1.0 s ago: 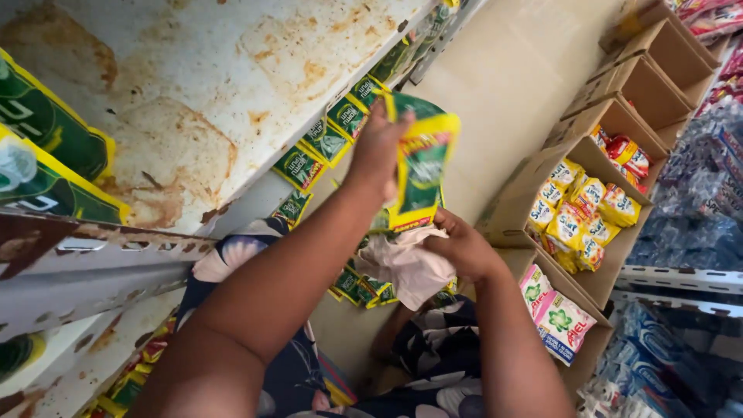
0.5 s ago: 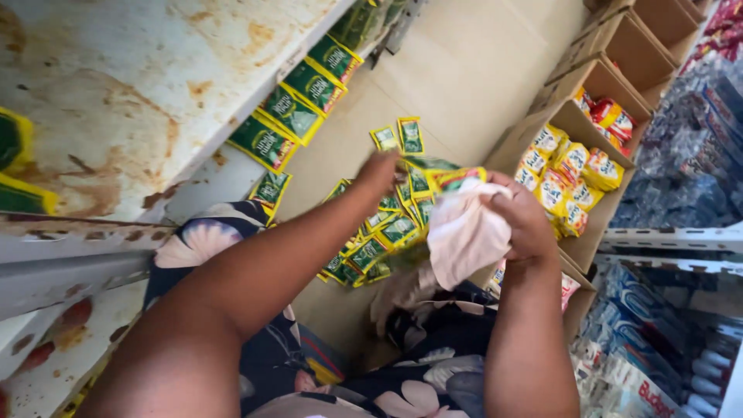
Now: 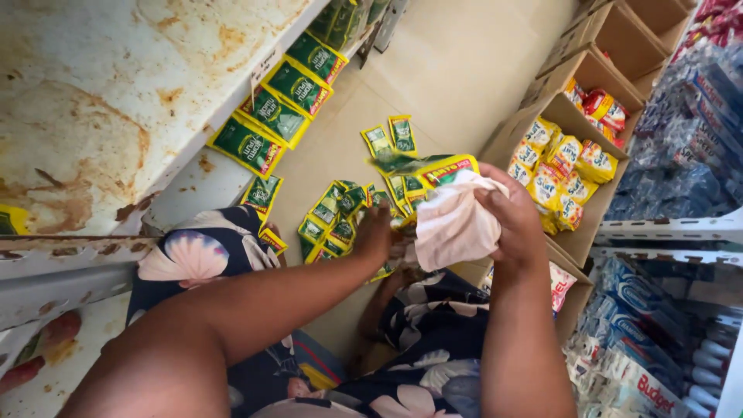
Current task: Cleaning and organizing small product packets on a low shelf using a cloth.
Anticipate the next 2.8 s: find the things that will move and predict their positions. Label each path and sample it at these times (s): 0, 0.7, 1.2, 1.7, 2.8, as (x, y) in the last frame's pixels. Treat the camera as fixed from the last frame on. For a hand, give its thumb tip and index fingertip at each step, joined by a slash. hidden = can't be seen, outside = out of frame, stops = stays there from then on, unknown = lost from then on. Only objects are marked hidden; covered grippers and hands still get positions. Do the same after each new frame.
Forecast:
strip of green and yellow Datu Puti packets: (434, 170) (432, 161) (362, 180) (392, 168) (392, 164)
pale pink cloth: (456, 224) (449, 221) (432, 255) (439, 238) (438, 250)
left hand: (380, 200)/(390, 222) (393, 216)/(404, 251) (393, 198)/(399, 209) (401, 199)/(400, 207) (364, 118)/(374, 126)
right hand: (482, 193)/(471, 169) (480, 183)/(467, 161) (444, 230)/(427, 205) (457, 203)/(454, 191) (451, 220)/(441, 196)

